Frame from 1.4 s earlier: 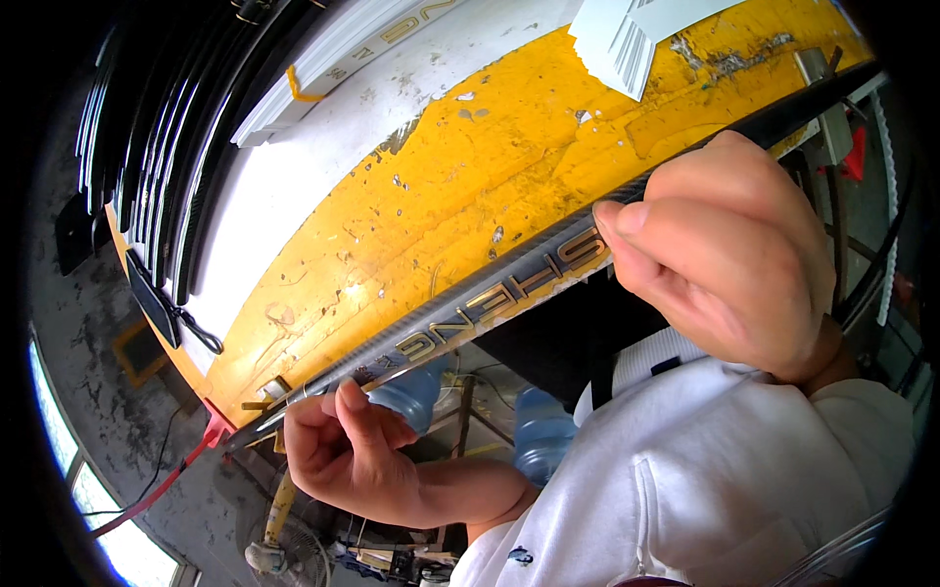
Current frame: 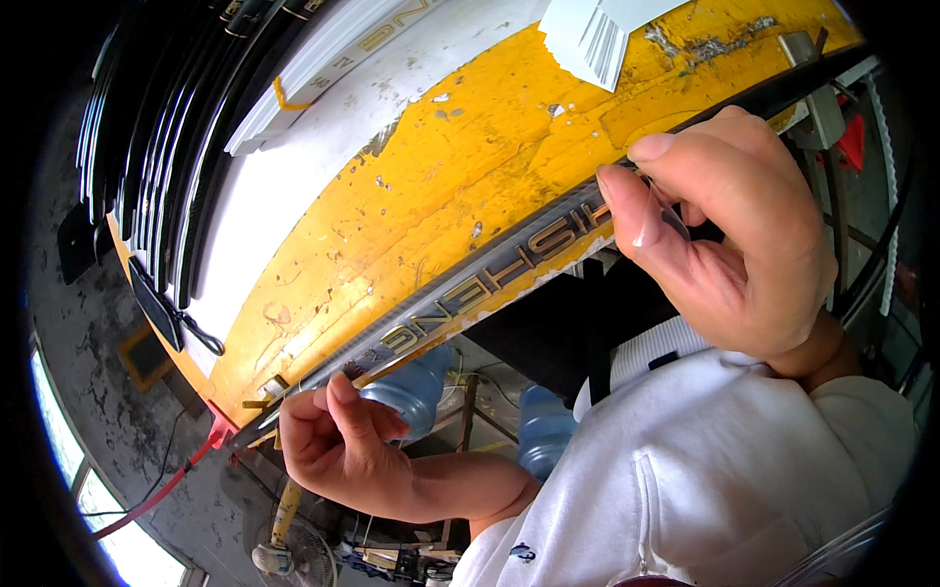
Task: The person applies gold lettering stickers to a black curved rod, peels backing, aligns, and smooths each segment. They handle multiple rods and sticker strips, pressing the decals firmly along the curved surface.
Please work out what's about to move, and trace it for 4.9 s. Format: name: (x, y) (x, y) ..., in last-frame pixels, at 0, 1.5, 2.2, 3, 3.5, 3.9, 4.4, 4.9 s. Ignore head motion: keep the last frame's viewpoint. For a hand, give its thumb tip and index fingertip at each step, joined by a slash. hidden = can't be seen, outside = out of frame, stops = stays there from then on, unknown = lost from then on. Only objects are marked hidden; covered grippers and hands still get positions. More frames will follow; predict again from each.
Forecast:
black rod with gold lettering: (546, 239) (546, 239) (562, 207) (539, 194) (528, 204) (521, 207) (522, 211) (537, 224)
clear sticker film strip with gold lettering: (477, 298) (457, 289) (482, 279) (513, 435) (502, 421) (441, 416) (520, 464) (483, 435)
left hand: (323, 375)/(340, 395) (314, 375)/(336, 398) (322, 392)/(342, 418) outside outside outside outside (464, 578)/(441, 558)
right hand: (642, 174)/(664, 136) (597, 286)/(511, 231) (725, 153)/(695, 89) (709, 149)/(702, 86) (689, 162)/(691, 98) (685, 171)/(690, 97) (691, 160)/(692, 93) (713, 151)/(704, 94)

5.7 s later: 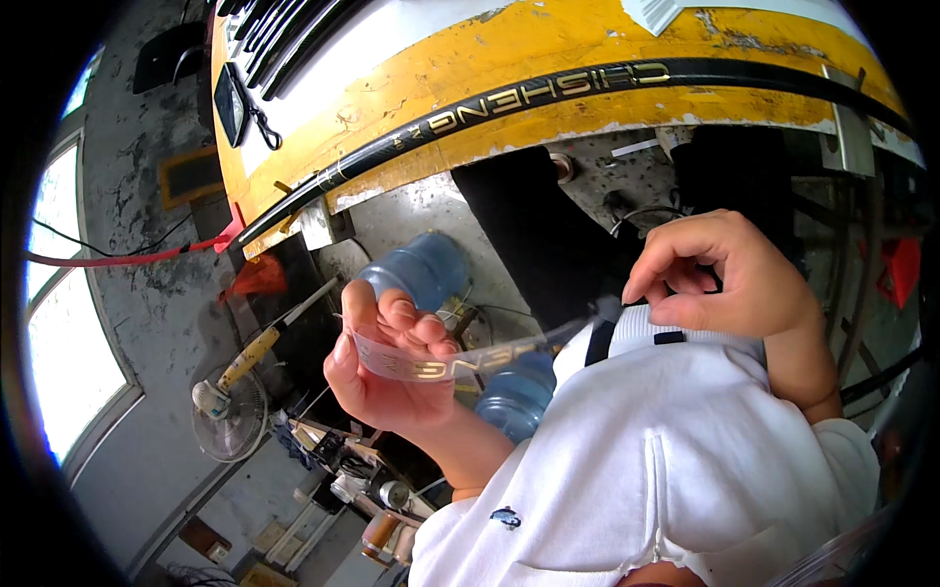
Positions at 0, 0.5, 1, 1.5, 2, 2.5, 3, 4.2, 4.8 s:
clear sticker film strip with gold lettering: (485, 357) (526, 429) (588, 315) (603, 240) (611, 219) (596, 218) (571, 214) (525, 216) (518, 204)
left hand: (328, 343)/(353, 335) (380, 410)/(408, 390) (422, 342)/(433, 328) (496, 250)/(478, 266) (514, 241)/(491, 236) (498, 229)/(480, 242) (468, 232)/(460, 246) (422, 230)/(420, 245) (431, 222)/(422, 237)
right hand: (657, 319)/(641, 296) (597, 403)/(564, 335) (655, 324)/(651, 308) (708, 234)/(714, 217) (723, 210)/(731, 188) (718, 209)/(727, 189) (695, 184)/(710, 175) (661, 208)/(661, 183) (660, 181)/(652, 163)

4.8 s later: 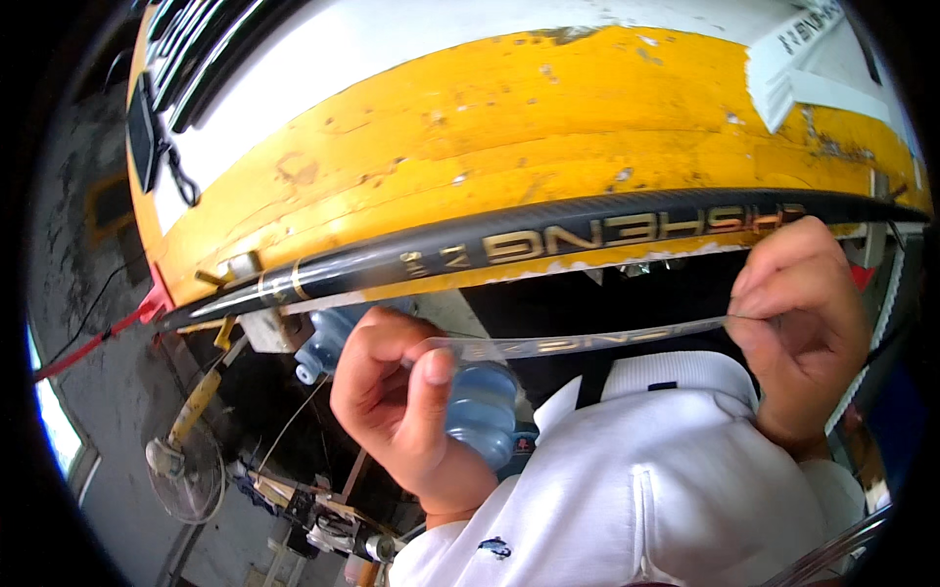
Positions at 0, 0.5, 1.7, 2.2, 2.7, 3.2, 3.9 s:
clear sticker film strip with gold lettering: (587, 342) (591, 330) (608, 353) (596, 346) (354, 362) hidden hidden
left hand: (450, 351)/(429, 358) (465, 347)/(440, 354) (465, 357)/(444, 371) (410, 346)/(409, 366) (325, 390)/(321, 406) (225, 344)/(217, 347) (205, 318)/(191, 331)
right hand: (741, 313)/(755, 313) (747, 312)/(768, 284) (748, 318)/(779, 309) (739, 315)/(763, 308) (780, 295)/(788, 291) (747, 293)/(752, 289) (694, 312)/(686, 311)

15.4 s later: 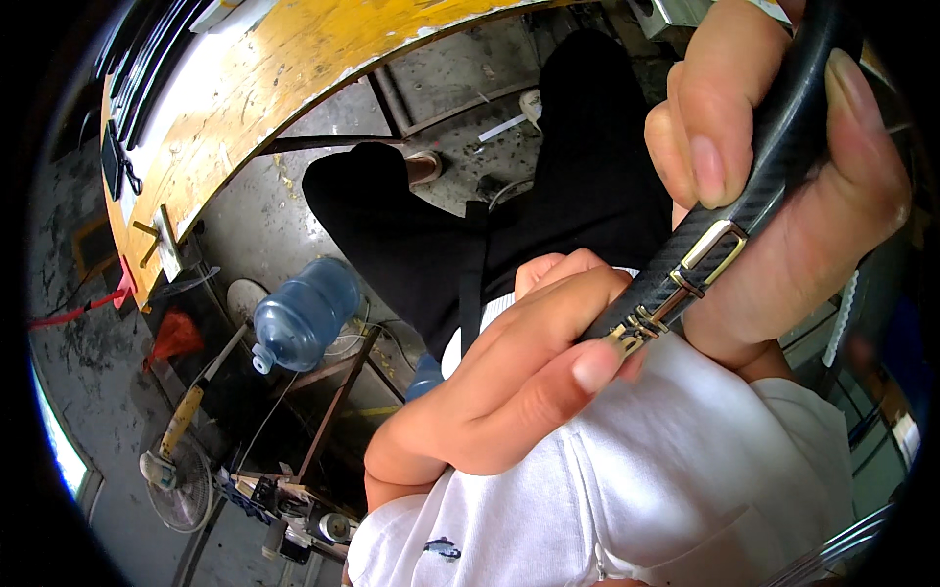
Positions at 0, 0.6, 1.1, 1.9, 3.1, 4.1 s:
black rod with gold lettering: (690, 269) (686, 262) (682, 263) (682, 270) hidden (657, 240)
left hand: (621, 359)/(635, 363) (590, 351)/(643, 347) (597, 355)/(645, 344) (578, 361)/(651, 351) (576, 249)/(612, 244) (605, 322)/(619, 340)

